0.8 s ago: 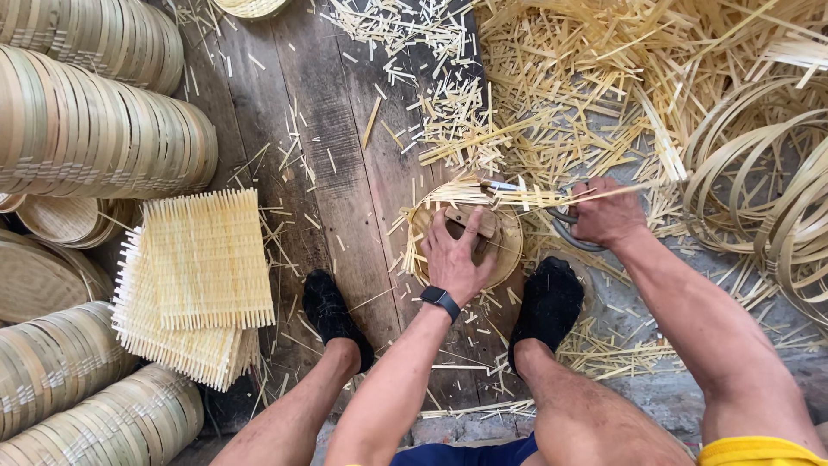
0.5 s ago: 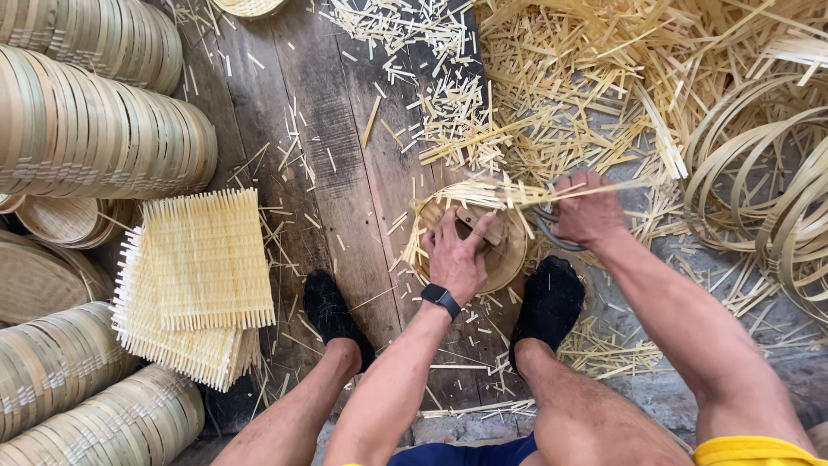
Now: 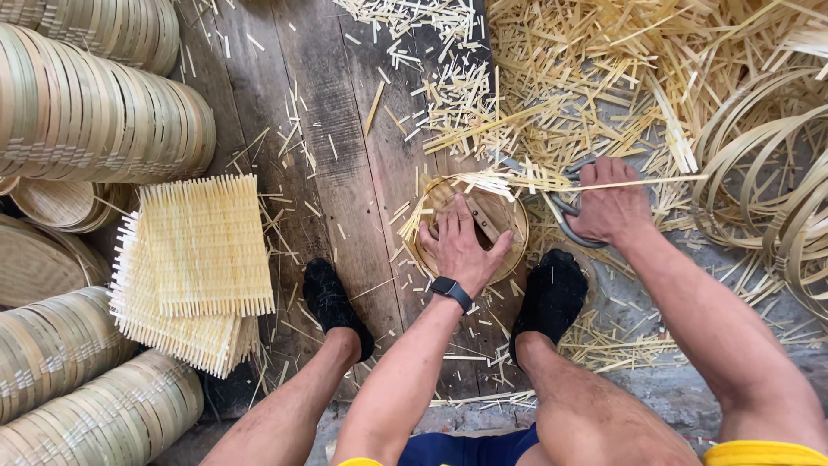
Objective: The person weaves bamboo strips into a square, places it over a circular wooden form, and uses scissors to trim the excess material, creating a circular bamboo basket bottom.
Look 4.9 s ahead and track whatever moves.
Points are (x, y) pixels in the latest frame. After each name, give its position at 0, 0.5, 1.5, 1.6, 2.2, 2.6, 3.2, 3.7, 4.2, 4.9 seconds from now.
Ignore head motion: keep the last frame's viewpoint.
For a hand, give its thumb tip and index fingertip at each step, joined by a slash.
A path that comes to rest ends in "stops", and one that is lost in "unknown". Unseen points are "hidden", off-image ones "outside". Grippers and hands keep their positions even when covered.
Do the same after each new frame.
large metal scissors: (549, 195) (541, 196) (531, 192) (525, 192) (512, 186) (540, 186) (536, 196) (534, 198) (528, 194) (519, 212)
round wooden form with woven bamboo base: (470, 232) (465, 233) (458, 232) (457, 232) (461, 235) (462, 233) (463, 236) (466, 243) (468, 243) (451, 242)
bunch of bamboo strip offcuts: (520, 181) (525, 184) (523, 190) (520, 187) (509, 181) (520, 186) (533, 203) (528, 203) (520, 192) (528, 208)
left hand: (509, 237)/(454, 195) (496, 252)/(470, 198) (493, 249)/(432, 206) (494, 243)/(426, 203) (480, 265)/(459, 194) (474, 271)/(473, 199) (478, 272)/(472, 200) (464, 288)/(489, 224) (467, 289)/(491, 223) (492, 252)/(418, 215)
right hand: (562, 215)/(592, 176) (574, 199)/(584, 186) (556, 201)/(576, 180) (537, 205)/(562, 175) (540, 194)/(556, 170) (558, 194)/(579, 189) (565, 205)/(582, 192) (567, 205)/(577, 193) (551, 199)/(574, 191) (534, 232)/(560, 205)

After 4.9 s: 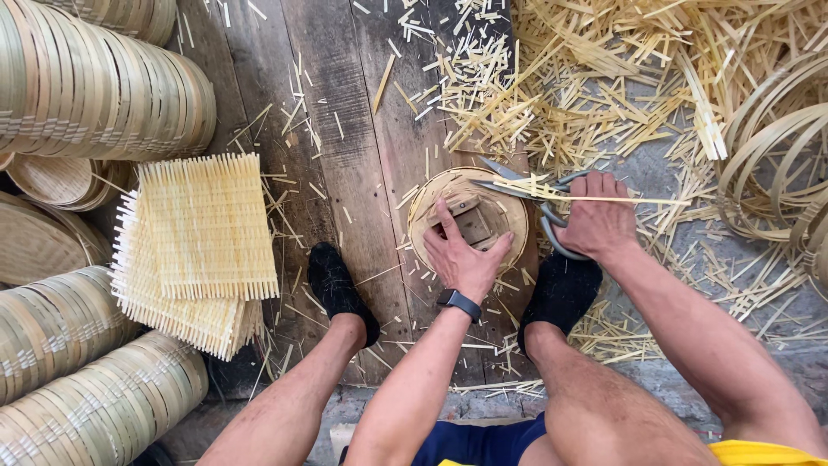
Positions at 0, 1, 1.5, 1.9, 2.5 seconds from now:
large metal scissors: (541, 197) (648, 136) stops
round wooden form with woven bamboo base: (468, 225) (483, 231) (487, 229) (484, 234) (485, 224)
left hand: (510, 237)/(435, 196) (477, 170)/(471, 168) (486, 169)/(479, 164) (435, 219)/(431, 216) (428, 223)/(430, 222)
right hand: (554, 218)/(584, 191) (562, 210)/(572, 194) (537, 207)/(546, 213) (778, 25)/(747, 27) (543, 219)/(540, 221)

